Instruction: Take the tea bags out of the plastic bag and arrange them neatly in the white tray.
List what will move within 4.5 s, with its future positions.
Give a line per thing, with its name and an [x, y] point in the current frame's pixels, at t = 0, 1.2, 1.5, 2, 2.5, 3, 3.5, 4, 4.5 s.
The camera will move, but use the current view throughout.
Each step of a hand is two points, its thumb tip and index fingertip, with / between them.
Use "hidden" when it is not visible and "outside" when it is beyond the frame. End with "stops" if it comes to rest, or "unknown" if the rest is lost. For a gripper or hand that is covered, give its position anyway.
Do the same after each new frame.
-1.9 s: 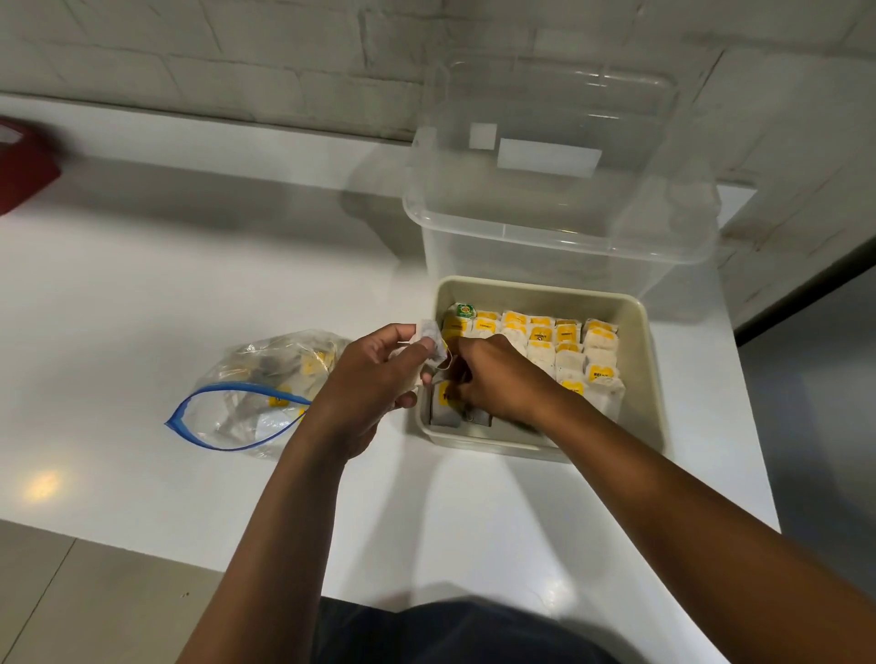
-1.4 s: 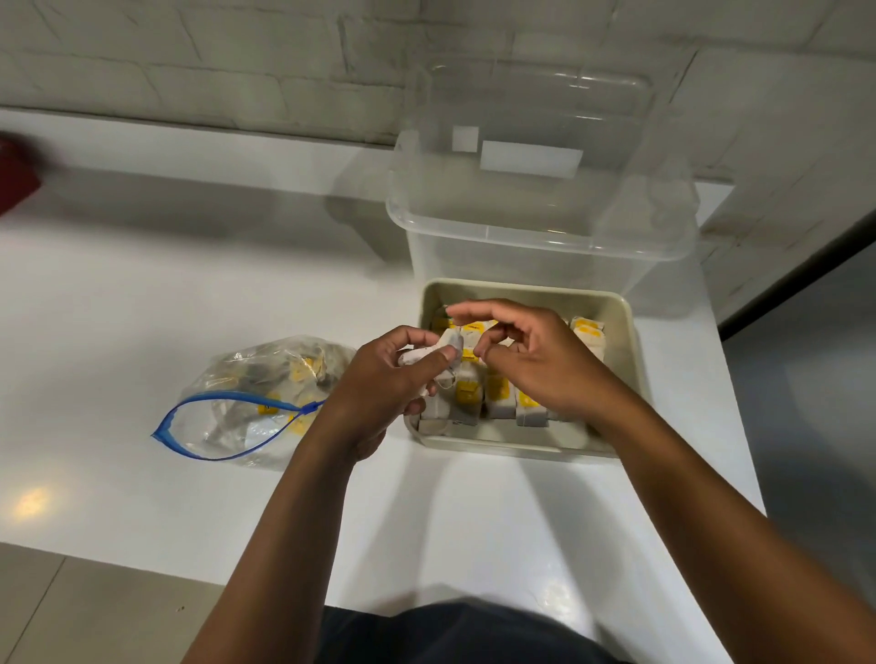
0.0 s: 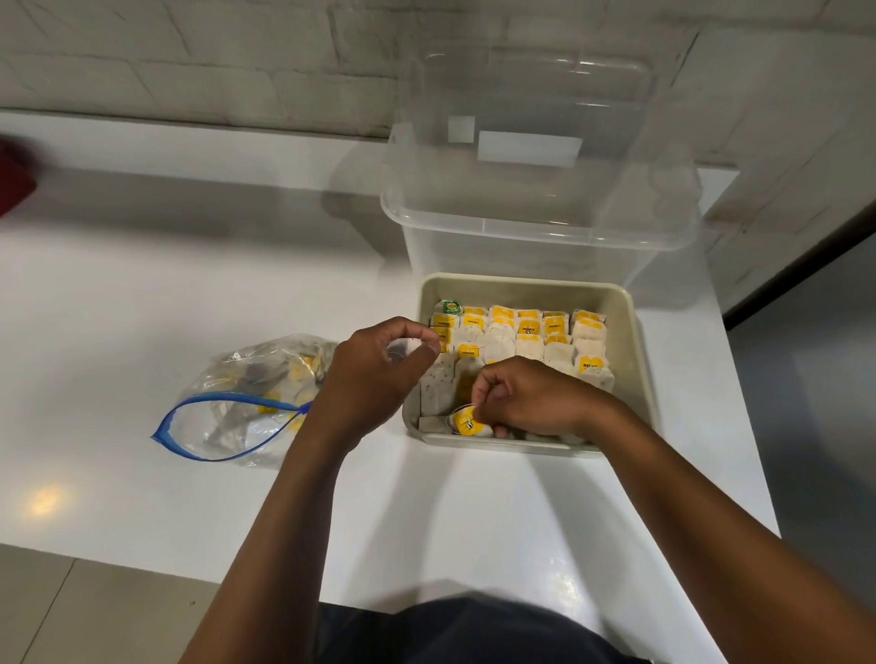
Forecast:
small bunch of tea bags: [402, 350] [406, 352] [403, 352] [404, 353] [436, 359] [482, 361] [485, 367] [484, 341] [427, 346]
yellow-tagged tea bag: [463, 422] [438, 421] [435, 408] stops
yellow-tagged tea bag: hidden hidden hidden hidden hidden hidden [494, 369] [460, 388] [523, 357]
left hand: [435, 343]/[439, 342] [438, 343]/[442, 342] [431, 342]/[438, 341] [435, 343]/[439, 340] [432, 309]/[447, 313] [472, 365]/[485, 319] [478, 389]/[485, 305] [485, 332]/[481, 303] [428, 330]/[437, 302]
right hand: [475, 412]/[476, 410] [461, 427]/[459, 415] [439, 402]/[449, 399] [442, 402]/[452, 396] [480, 318]/[469, 321] [502, 353]/[505, 344] [504, 358]/[490, 362] [471, 387]/[474, 374] [539, 353]/[543, 351]

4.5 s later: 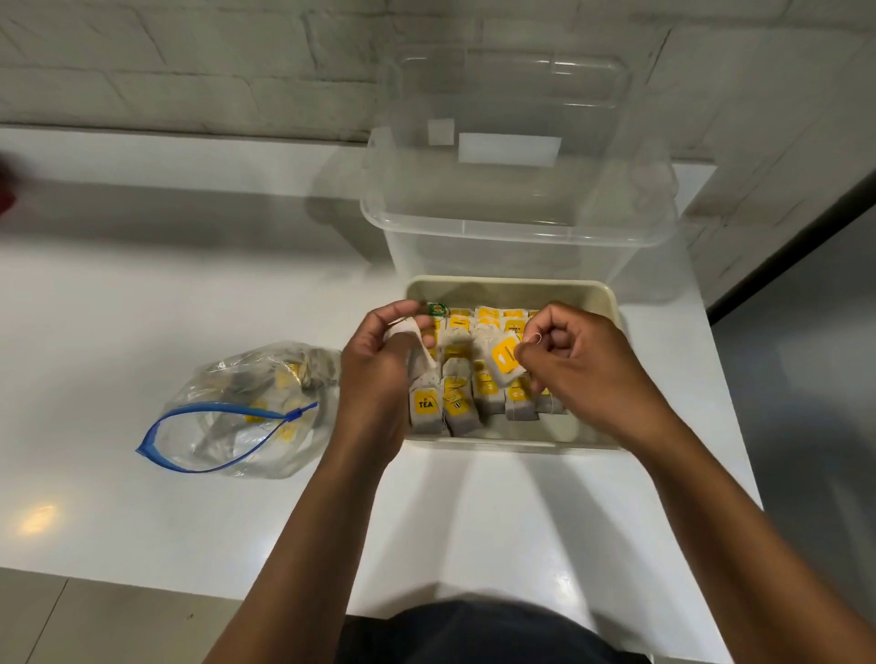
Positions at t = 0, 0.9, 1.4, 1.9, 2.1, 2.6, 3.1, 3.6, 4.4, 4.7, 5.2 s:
clear zip bag with blue seal: [246, 409] [246, 409] [246, 409] [246, 409] [246, 409] [246, 409] [246, 409] [218, 398] [207, 385] [179, 383] [115, 406]
yellow-tagged tea bag: [505, 357] [490, 400] stops
white tea bag: hidden hidden [455, 346] [495, 369] [524, 397] [525, 407] stops
left hand: [412, 333]/[419, 305] [401, 335]/[411, 312] [450, 334]/[447, 298] [487, 366]/[449, 302] [457, 349]/[448, 305] [448, 352]/[458, 325] [406, 364]/[419, 343] [189, 441]/[215, 431] [195, 467]/[213, 469] [191, 447]/[220, 433] [179, 410]/[210, 423]
right hand: [522, 353]/[525, 351] [488, 381]/[487, 386] [474, 347]/[468, 336] [502, 374]/[496, 361] [533, 391]/[527, 395] [525, 399]/[541, 397] [499, 373]/[504, 385] [206, 446]/[189, 443] [260, 408]/[264, 400] [254, 388]/[253, 391] [217, 427]/[204, 417]

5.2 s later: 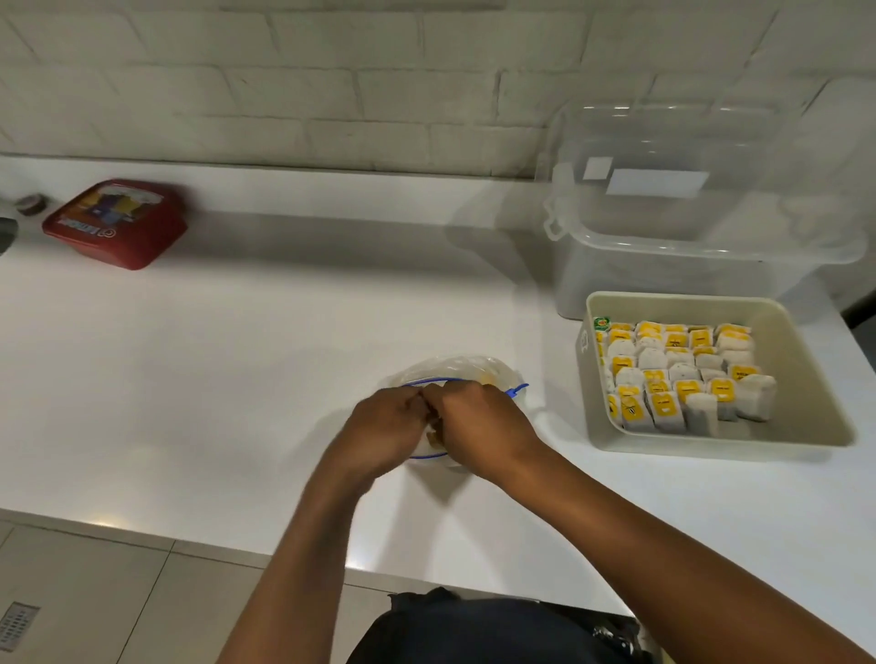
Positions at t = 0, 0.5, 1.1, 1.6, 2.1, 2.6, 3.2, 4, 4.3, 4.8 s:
clear zip bag with blue seal: [463, 383] [647, 391] stops
handful of tea bags: [434, 418] [434, 400] [440, 406] [478, 399] [531, 387] [651, 368] [658, 348] [656, 351] [667, 349] [654, 358]
yellow-tagged tea bag: hidden hidden hidden [535, 406] [663, 396] [808, 373] [807, 418] outside stops
white tea bag: hidden hidden hidden hidden hidden hidden [702, 364] [699, 368] [734, 367] [816, 414]
left hand: [417, 403]/[437, 418] [418, 359]/[431, 377] [431, 355]/[456, 370] [458, 354]/[482, 352] [507, 352]/[537, 349] [619, 337]/[648, 335] [621, 319]/[666, 332] [632, 329]/[654, 338] [648, 326]/[683, 328] [635, 328]/[660, 333]
right hand: [447, 420]/[429, 412] [445, 397]/[435, 392] [450, 401]/[426, 371] [510, 398]/[501, 377] [581, 425]/[586, 376] [726, 370]/[726, 370] [764, 412]/[778, 416] [735, 369]/[717, 337] [725, 370]/[723, 349] [793, 403]/[788, 407]

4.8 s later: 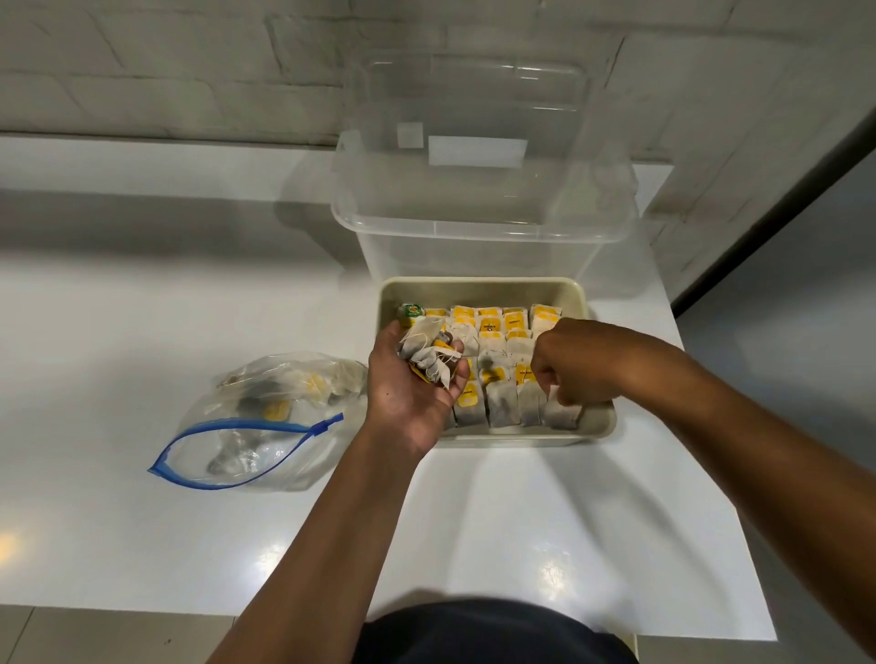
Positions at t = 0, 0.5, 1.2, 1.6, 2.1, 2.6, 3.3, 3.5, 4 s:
handful of tea bags: [431, 352] [423, 346] [409, 345] [329, 331] [327, 343] [372, 342] [362, 337] [347, 334] [342, 339]
yellow-tagged tea bag: hidden hidden [432, 320] [430, 374] [397, 415] stops
white tea bag: hidden hidden hidden hidden hidden [374, 357] [423, 337] [428, 404] [439, 416]
left hand: [407, 320]/[442, 323] [399, 322]/[442, 318] [400, 322]/[432, 319] [320, 303]/[354, 304] [320, 312]/[346, 314] [355, 308]/[390, 310] [345, 303]/[382, 307] [331, 301]/[365, 303] [325, 305]/[361, 307]
right hand: [568, 390]/[556, 396] [541, 361]/[530, 361] [450, 313]/[445, 313] [436, 368]/[422, 364] [401, 409]/[403, 397] [424, 342]/[411, 322] [443, 330]/[443, 334] [440, 394]/[443, 398] [449, 400]/[454, 388]

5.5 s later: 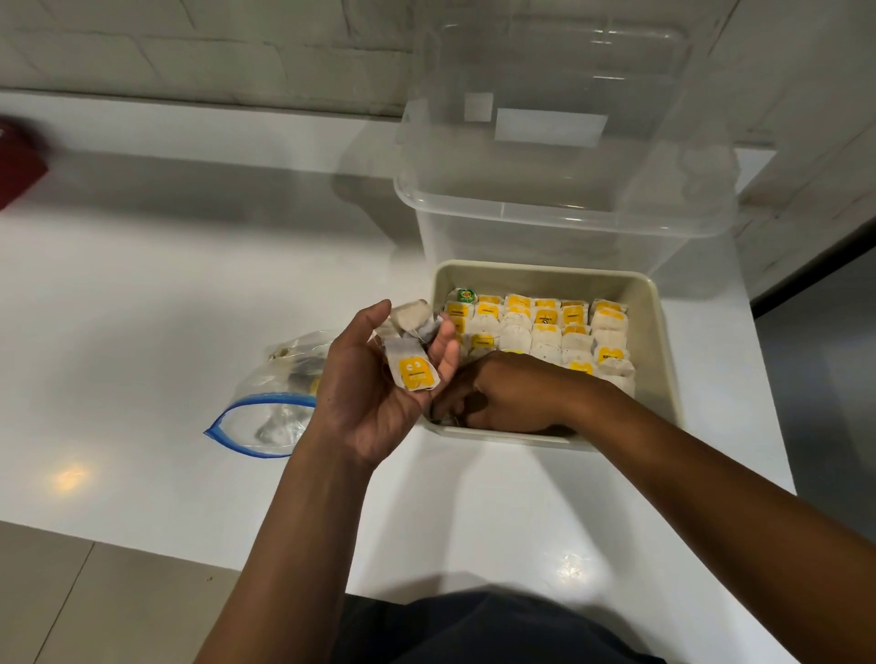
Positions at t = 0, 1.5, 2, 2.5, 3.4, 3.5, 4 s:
handful of tea bags: [409, 340] [415, 326] [435, 321] [464, 332] [434, 318] [438, 314] [459, 315]
yellow-tagged tea bag: [412, 366] [417, 350] [439, 350] [480, 366] [525, 417] stops
white tea bag: hidden hidden hidden hidden [443, 305] [446, 299] [470, 300]
left hand: [400, 303]/[439, 305] [404, 288]/[440, 292] [421, 286]/[464, 287] [452, 304]/[500, 306] [421, 292]/[466, 299] [422, 290]/[467, 297] [444, 295]/[488, 301]
right hand: [463, 418]/[437, 419] [454, 395]/[456, 393] [494, 311]/[485, 297] [490, 387]/[465, 325] [528, 409]/[525, 404] [524, 403]/[525, 398] [525, 369]/[527, 359]

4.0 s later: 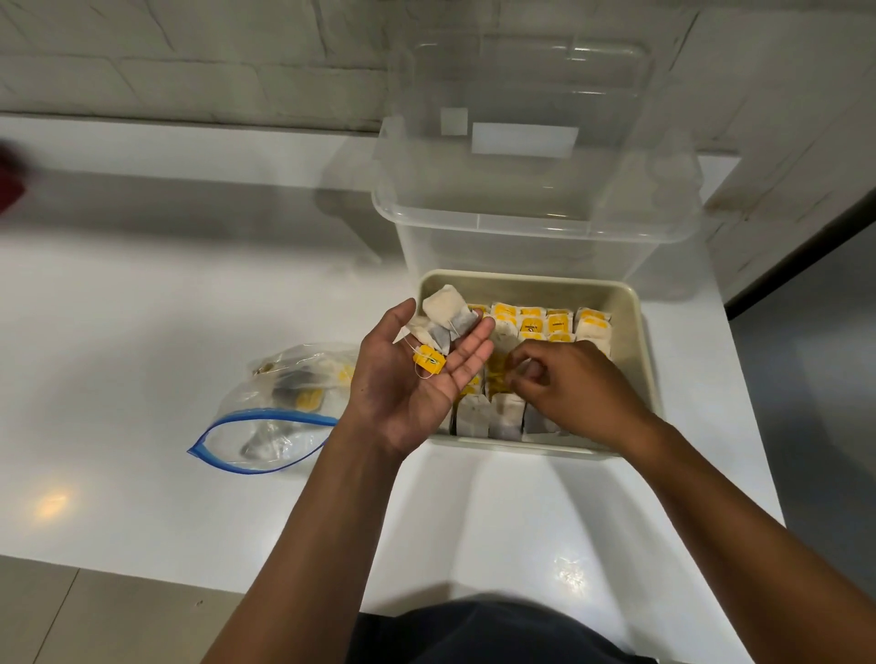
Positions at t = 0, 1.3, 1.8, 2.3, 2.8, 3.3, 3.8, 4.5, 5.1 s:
clear zip bag with blue seal: [276, 409] [276, 409] [276, 409] [276, 409] [276, 409] [276, 409] [276, 409] [269, 380] [246, 387]
handful of tea bags: [439, 324] [475, 358] hidden hidden hidden hidden hidden hidden hidden
white tea bag: [449, 309] [515, 333] [545, 411] [540, 410] stops
yellow-tagged tea bag: hidden hidden [458, 352] [502, 373] [586, 400] [575, 424] stops
left hand: [424, 306]/[468, 310] [507, 344]/[513, 334] [471, 344]/[497, 332] [509, 383]/[541, 358] [522, 381]/[534, 361] [543, 398]/[559, 374] [500, 379]/[499, 373] [240, 443]/[276, 409] [214, 417]/[220, 407]
right hand: [506, 375]/[508, 365] [530, 347]/[533, 338] [558, 416]/[565, 422] [516, 351]/[504, 323] [599, 396]/[593, 395] [584, 407]/[580, 396] [514, 359]/[496, 351] [289, 430]/[285, 411] [273, 424]/[278, 420]

